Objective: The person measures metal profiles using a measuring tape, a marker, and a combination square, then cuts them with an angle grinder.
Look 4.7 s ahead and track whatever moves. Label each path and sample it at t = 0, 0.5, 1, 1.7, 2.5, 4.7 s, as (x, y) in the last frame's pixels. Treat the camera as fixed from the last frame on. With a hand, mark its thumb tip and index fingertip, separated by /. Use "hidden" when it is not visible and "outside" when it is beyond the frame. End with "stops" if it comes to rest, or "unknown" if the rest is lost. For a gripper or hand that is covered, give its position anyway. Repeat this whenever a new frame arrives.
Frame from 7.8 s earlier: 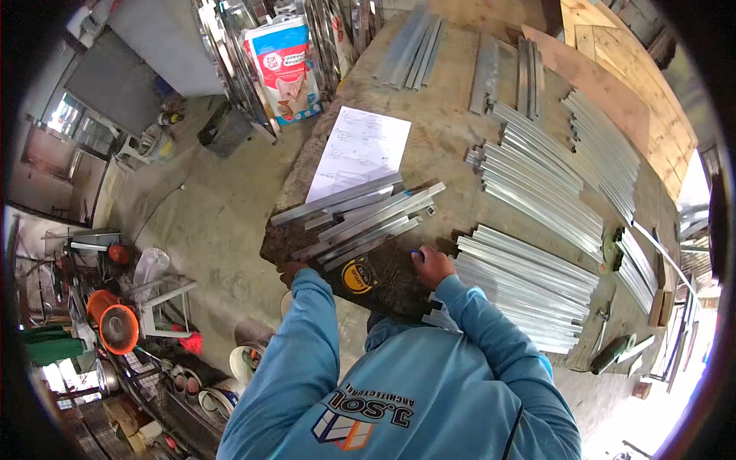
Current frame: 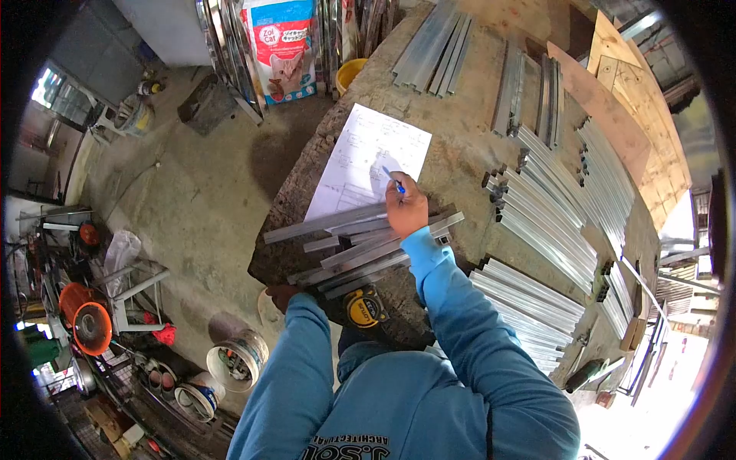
blue ballpoint pen: (393, 181) (420, 162) (382, 138) (359, 169) (371, 146) (373, 146)
right hand: (390, 186)/(392, 176) (414, 162)/(417, 153) (378, 143)/(379, 134) (354, 171)/(356, 162) (368, 143)/(366, 143) (370, 145)/(370, 143)

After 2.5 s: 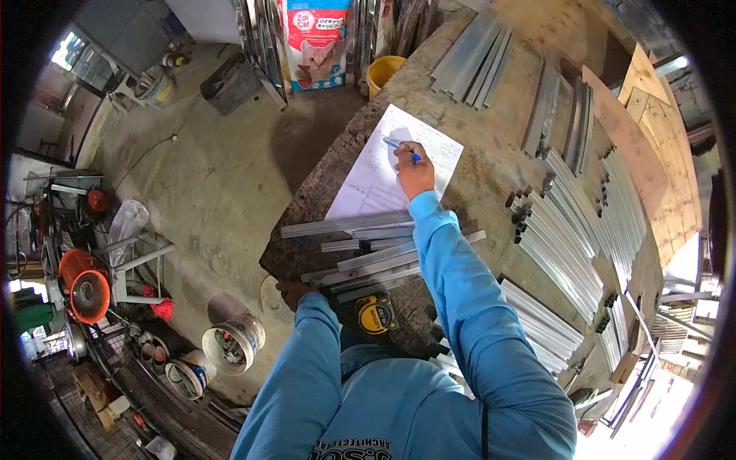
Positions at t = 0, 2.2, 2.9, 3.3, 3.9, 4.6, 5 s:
blue ballpoint pen: (403, 151) (403, 150) (407, 142) (424, 155) (453, 297) (415, 321) (415, 321)
left hand: (275, 284)/(290, 283) (277, 286)/(292, 288) (276, 285)/(291, 288) (286, 284)/(289, 292) (290, 270)/(280, 275) stops
right hand: (400, 148)/(398, 148) (402, 150)/(401, 148) (407, 138)/(403, 138) (425, 152)/(422, 151) (440, 318)/(450, 301) (401, 346)/(410, 324) (431, 359)/(431, 344)

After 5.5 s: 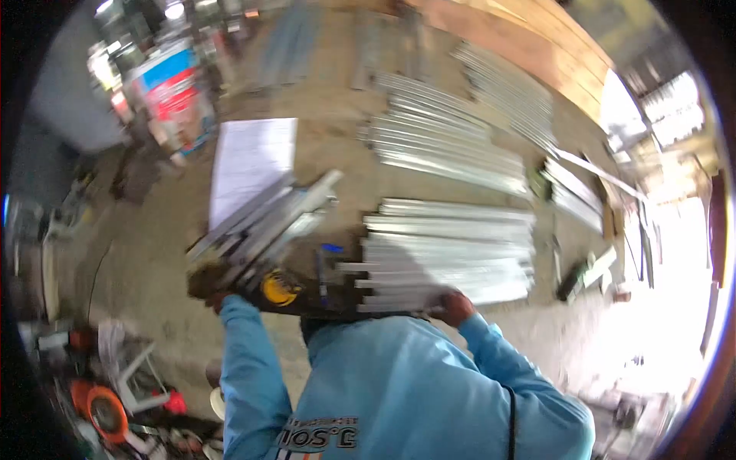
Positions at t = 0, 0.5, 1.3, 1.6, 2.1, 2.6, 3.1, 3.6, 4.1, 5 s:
green angle grinder: (575, 279) (575, 279) (575, 279) (575, 279) (575, 279) (571, 278) (584, 284) (594, 308) (590, 300) (588, 322)
square metal tube: (443, 307) (452, 304) (462, 302) (472, 303) (476, 302) (480, 307) (513, 310) (514, 313) (514, 313) (530, 308)
left hand: (217, 287)/(214, 294) (240, 281)/(235, 282) (311, 333)/(304, 333) (441, 323)/(431, 321) (465, 309)/(468, 297) (465, 311)/(470, 301) (506, 309)/(509, 296) (571, 344)/(587, 336) (575, 333)/(585, 321) (526, 305)/(529, 296)
right hand: (428, 313)/(430, 302) (430, 310)/(439, 301) (442, 314)/(447, 306) (488, 322)/(488, 318) (542, 325)/(538, 330) (568, 276)/(565, 284) (588, 279)/(577, 277) (597, 306)/(586, 300) (590, 295)/(585, 289) (578, 329)/(582, 317)

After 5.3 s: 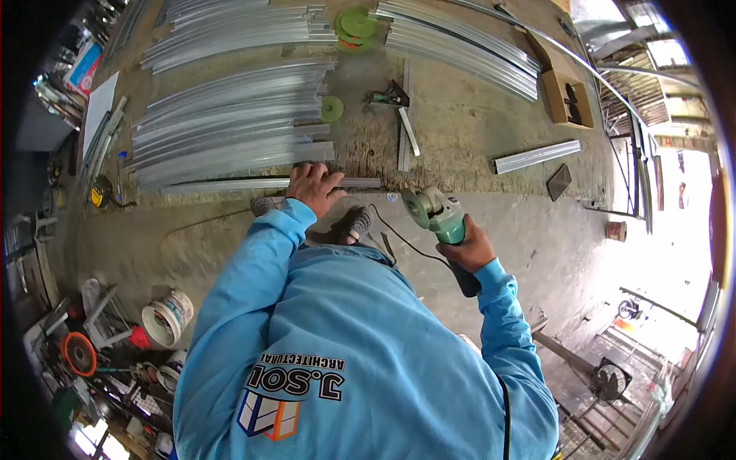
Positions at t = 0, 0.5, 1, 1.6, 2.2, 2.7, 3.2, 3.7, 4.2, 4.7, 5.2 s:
green angle grinder: (449, 232) (433, 223) (427, 217) (424, 214) (423, 211) (422, 209) (419, 207) (416, 204) (413, 201) (440, 248) (433, 254)
square metal tube: (269, 184) (271, 188) (265, 189) (263, 190) (261, 190) (259, 190) (259, 191) (257, 191) (257, 190) (267, 191) (293, 188)
left hand: (338, 191)/(339, 175) (334, 199)/(338, 185) (333, 198)/(335, 184) (332, 199)/(335, 184) (335, 198)/(336, 184) (335, 199)/(336, 182) (336, 199)/(337, 183) (335, 199)/(336, 183) (335, 198)/(336, 184) (330, 196)/(337, 183) (343, 194)/(354, 178)
right hand: (440, 246)/(457, 228) (428, 237)/(442, 214) (422, 232)/(434, 208) (420, 229)/(432, 205) (418, 227)/(430, 202) (413, 226)/(421, 200) (415, 224)/(426, 197) (414, 222)/(423, 195) (409, 220)/(419, 195) (433, 261)/(451, 243) (419, 261)/(440, 254)

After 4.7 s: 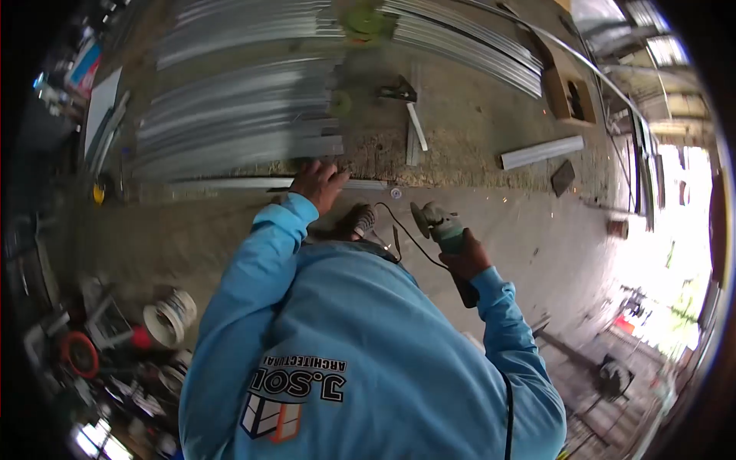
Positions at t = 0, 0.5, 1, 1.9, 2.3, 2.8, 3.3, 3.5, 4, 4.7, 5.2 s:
green angle grinder: (450, 242) (442, 249) (429, 226) (429, 224) (429, 224) (429, 222) (429, 220) (430, 223) (426, 222) (422, 268) (433, 239)
square metal tube: (276, 184) (298, 183) (290, 180) (286, 180) (286, 180) (285, 180) (285, 179) (284, 181) (285, 179) (343, 167) (361, 163)
left hand: (338, 190)/(346, 177) (351, 188)/(362, 171) (351, 187)/(360, 171) (354, 187)/(359, 170) (353, 186)/(359, 169) (355, 187)/(359, 170) (356, 186)/(359, 170) (355, 187)/(358, 171) (356, 187)/(360, 170) (398, 185)/(417, 170) (408, 185)/(420, 171)
right hand: (442, 255)/(459, 237) (429, 254)/(449, 247) (416, 230)/(438, 223) (416, 229)/(437, 223) (417, 229)/(437, 223) (415, 226)/(435, 217) (411, 225)/(430, 212) (411, 227)/(432, 216) (408, 227)/(435, 215) (409, 267)/(428, 270) (423, 233)/(440, 243)

